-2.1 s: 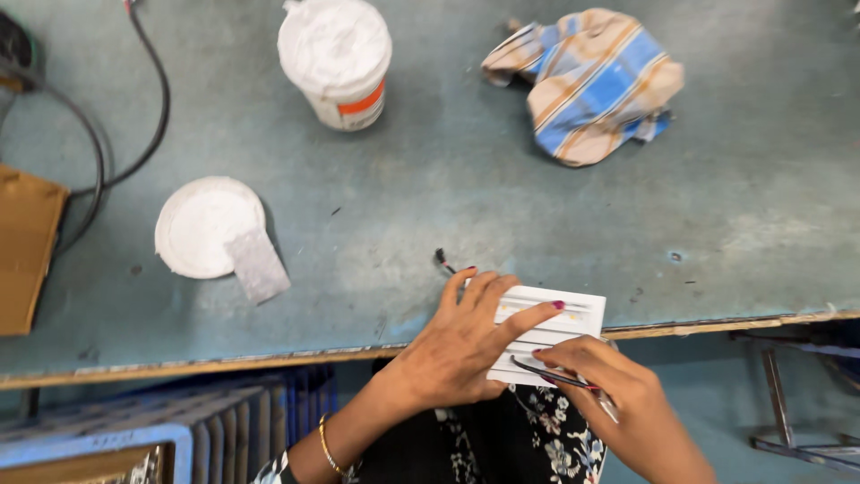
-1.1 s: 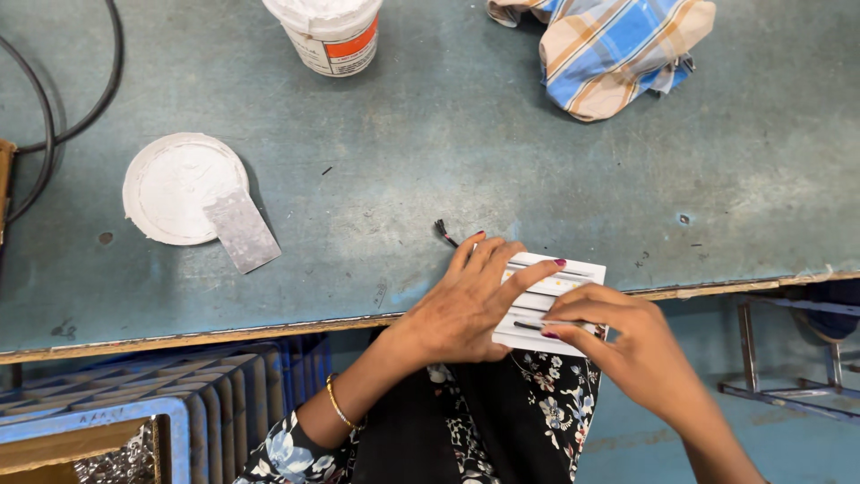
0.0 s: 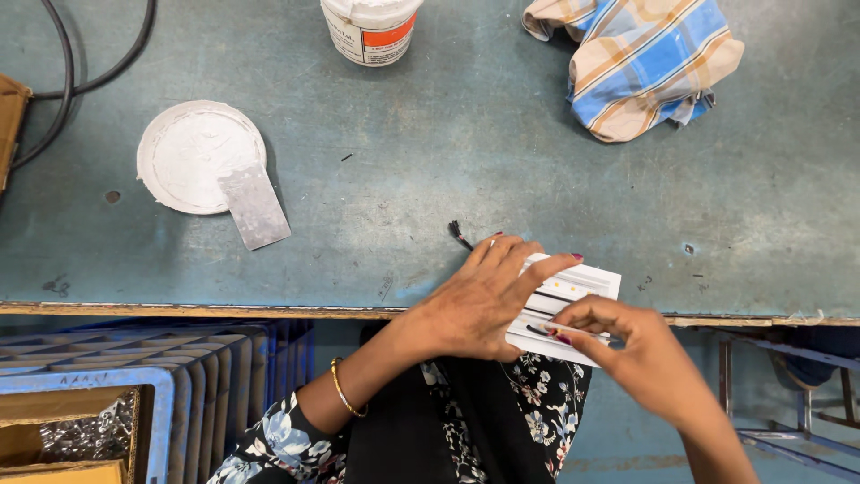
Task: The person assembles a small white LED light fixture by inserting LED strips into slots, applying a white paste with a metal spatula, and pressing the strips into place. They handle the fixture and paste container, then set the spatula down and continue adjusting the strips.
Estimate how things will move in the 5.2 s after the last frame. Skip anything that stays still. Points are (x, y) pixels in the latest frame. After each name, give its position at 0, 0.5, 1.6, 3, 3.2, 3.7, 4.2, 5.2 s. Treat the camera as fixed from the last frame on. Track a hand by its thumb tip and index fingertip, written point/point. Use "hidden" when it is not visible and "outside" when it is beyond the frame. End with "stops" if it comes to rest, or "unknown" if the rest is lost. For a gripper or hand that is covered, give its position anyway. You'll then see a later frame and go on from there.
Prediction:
flat metal spatula: (254, 207) (254, 207) (254, 207) (254, 207) (254, 207) (259, 203) (263, 171) outside
white LED fixture housing: (556, 308) (543, 304) (530, 274) (531, 274) (538, 269) (531, 268) (534, 265) (527, 269)
white LED strip with wire: (578, 333) (548, 318) (532, 294) (531, 287) hidden hidden hidden (528, 292)
left hand: (515, 354)/(571, 255) (510, 347)/(554, 249) (509, 288)/(503, 289) (502, 307)/(508, 286) (505, 307)/(510, 248) (509, 308)/(508, 234) (512, 316)/(509, 262) (503, 301)/(508, 286)
right hand: (562, 340)/(557, 330) (552, 321)/(542, 309) (533, 297)/(538, 291) (541, 279)/(538, 259) (390, 284)/(385, 253) (261, 242)/(305, 193) (288, 201)/(309, 161) outside

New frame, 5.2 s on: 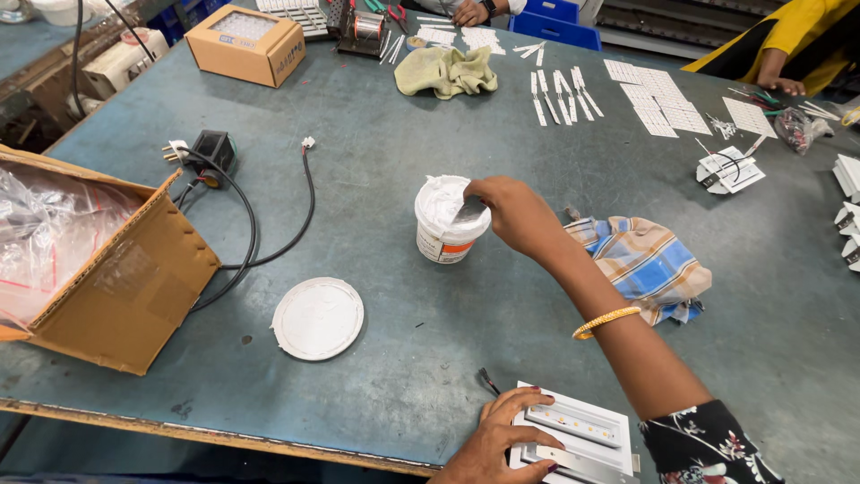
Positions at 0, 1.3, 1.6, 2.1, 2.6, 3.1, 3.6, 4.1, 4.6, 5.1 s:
flat metal spatula: (469, 210) (472, 195) (467, 206) (469, 195) (454, 202) (454, 203) (447, 200) (463, 193) (505, 243) (668, 453)
white LED fixture housing: (571, 438) (569, 441) (570, 442) (571, 443) (567, 447) (567, 448) (561, 447) (546, 446) (529, 423) (517, 425)
white LED strip with wire: (575, 464) (574, 464) (579, 465) (578, 465) (576, 468) (575, 469) (568, 466) (549, 460) (529, 448) (521, 450)
left hand: (551, 471)/(554, 456) (544, 470)/(548, 454) (543, 467)/(549, 452) (543, 466)/(548, 453) (537, 470)/(546, 452) (537, 471)/(545, 454) (529, 469)/(539, 452) (522, 456)/(532, 437) (533, 424)/(525, 368) (510, 419)/(510, 382)
right hand: (488, 203)/(470, 195) (485, 186)/(468, 179) (479, 199)/(458, 192) (473, 185)/(461, 175) (457, 187)/(455, 182) (451, 189)/(444, 182) (450, 182)/(448, 173) (456, 186)/(463, 174) (514, 248)/(523, 229) (662, 466)/(658, 448)

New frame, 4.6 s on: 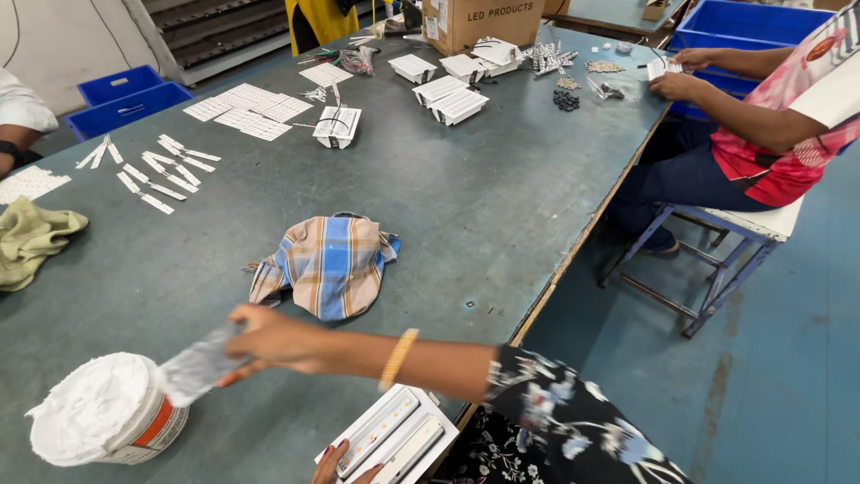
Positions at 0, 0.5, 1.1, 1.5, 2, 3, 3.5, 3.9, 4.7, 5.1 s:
flat metal spatula: (204, 363) (445, 368) (430, 363) (434, 332) (454, 398) (445, 401) (436, 397) (438, 393) (443, 385) (447, 384)
white LED fixture housing: (390, 438) (393, 443) (383, 431) (383, 415) (389, 408) stops
white LED strip with wire: (407, 453) (412, 454) (404, 442) (402, 420) (409, 416) (417, 416) (422, 414) stops
left hand: (394, 433)/(347, 409) (386, 445)/(356, 425) (376, 443)/(361, 424) (397, 464)/(380, 441) (411, 454)/(394, 430) (423, 448)/(404, 426) (427, 447)/(411, 427) stops
right hand: (224, 352)/(222, 325) (460, 367)/(453, 355) (443, 370)/(443, 359) (452, 344)/(452, 325) (485, 409)/(459, 400) (490, 412)/(449, 402) (475, 399)/(435, 393) (490, 398)/(444, 392) (480, 382)/(444, 379) (483, 384)/(443, 380)

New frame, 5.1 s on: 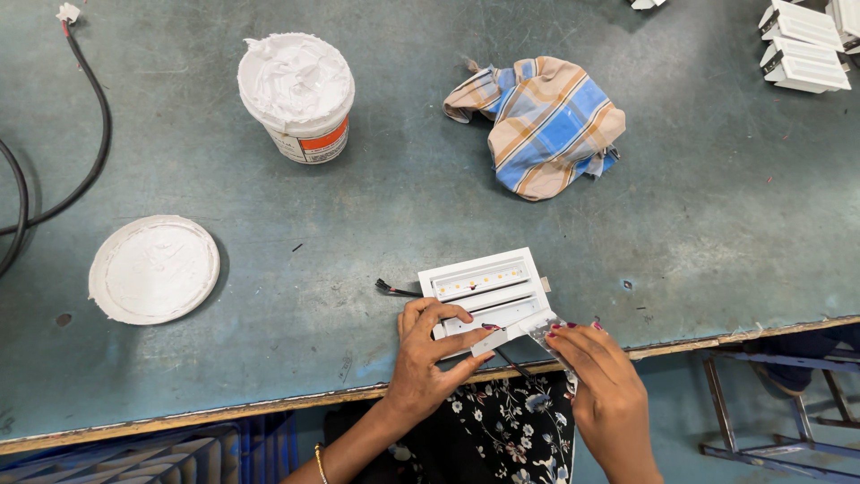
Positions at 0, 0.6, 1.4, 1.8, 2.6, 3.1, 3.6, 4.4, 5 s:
flat metal spatula: (552, 337) (553, 335) (528, 350) (520, 353) (505, 356) (497, 366) (497, 362) (521, 358) (504, 357)
white LED fixture housing: (485, 302) (484, 301) (485, 302) (484, 302) (481, 299) (459, 304) (461, 302) (482, 303) (483, 303)
white LED strip with wire: (509, 332) (510, 331) (507, 330) (507, 331) (501, 331) (484, 331) (481, 332) (501, 332) (505, 328)
left hand: (489, 361)/(488, 335) (489, 360)/(488, 333) (495, 366)/(487, 336) (495, 366)/(486, 335) (489, 370)/(479, 335) (461, 365)/(456, 332) (464, 367)/(458, 334) (480, 367)/(481, 337) (486, 367)/(487, 337)
right hand: (584, 369)/(556, 333) (584, 365)/(556, 329) (564, 386)/(538, 345) (554, 394)/(526, 349) (543, 389)/(515, 352) (515, 392)/(497, 365) (540, 404)/(507, 368) (567, 397)/(533, 357) (544, 387)/(516, 357)

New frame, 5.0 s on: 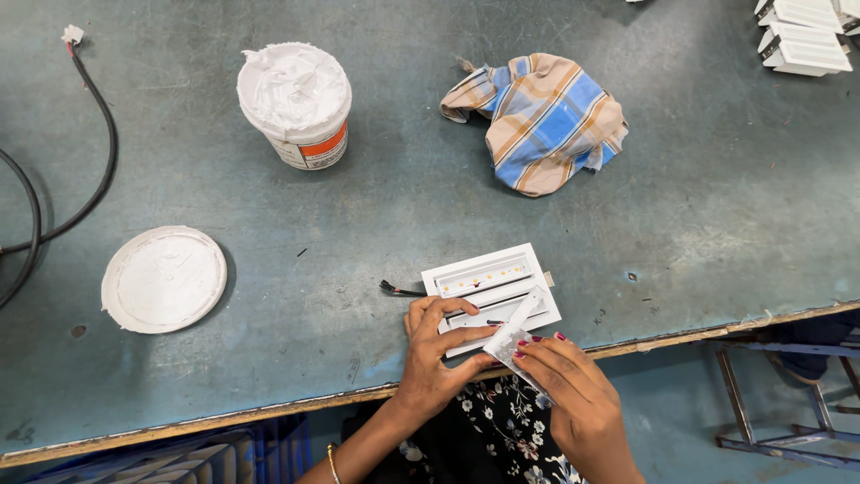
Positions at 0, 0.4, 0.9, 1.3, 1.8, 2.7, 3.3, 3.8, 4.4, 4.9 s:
flat metal spatula: (513, 351) (516, 353) (515, 350) (540, 332) (539, 331) (562, 325) (560, 326) (520, 349) stops
right hand: (554, 380)/(525, 350) (566, 387)/(530, 357) (561, 374)/(527, 350) (584, 360)/(549, 329) (583, 361)/(543, 331) (602, 354)/(569, 322) (602, 356)/(569, 326) (566, 382)/(530, 347) (573, 389)/(536, 355) (572, 383)/(535, 354)

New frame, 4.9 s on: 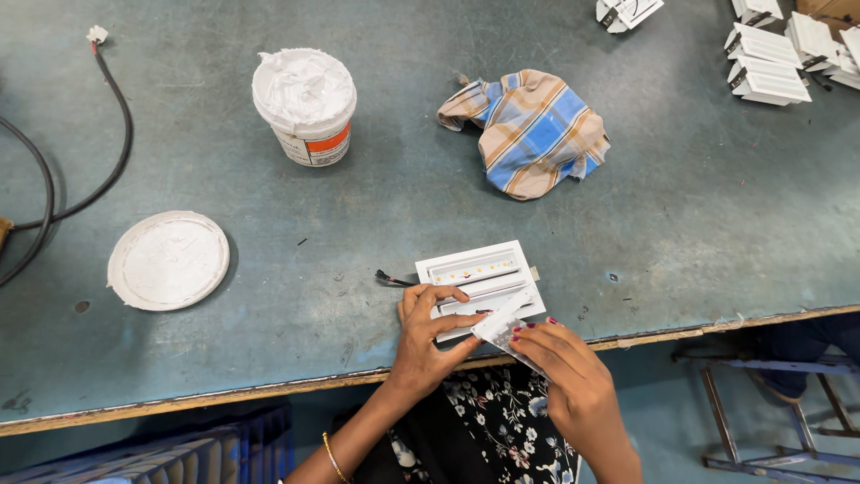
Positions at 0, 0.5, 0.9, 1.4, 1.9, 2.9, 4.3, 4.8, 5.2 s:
flat metal spatula: (507, 335) (528, 342) (290, 303) (223, 292) (214, 299) stops
white LED strip with wire: (503, 313) (503, 311) (506, 305) (501, 307) (496, 310) (491, 294) (481, 299) stops
left hand: (479, 343)/(483, 318) (482, 343)/(482, 318) (488, 329)/(486, 309) (478, 332)/(480, 312) (470, 335)/(474, 312) (457, 337)/(453, 303) (451, 318)/(448, 302) stops
right hand: (555, 368)/(520, 338) (570, 372)/(547, 344) (335, 311)/(322, 300) (209, 304)/(230, 274) (546, 294)/(540, 271) (538, 290)/(528, 291) (520, 289)/(532, 298) (519, 297)/(517, 291) (515, 297)/(519, 292)

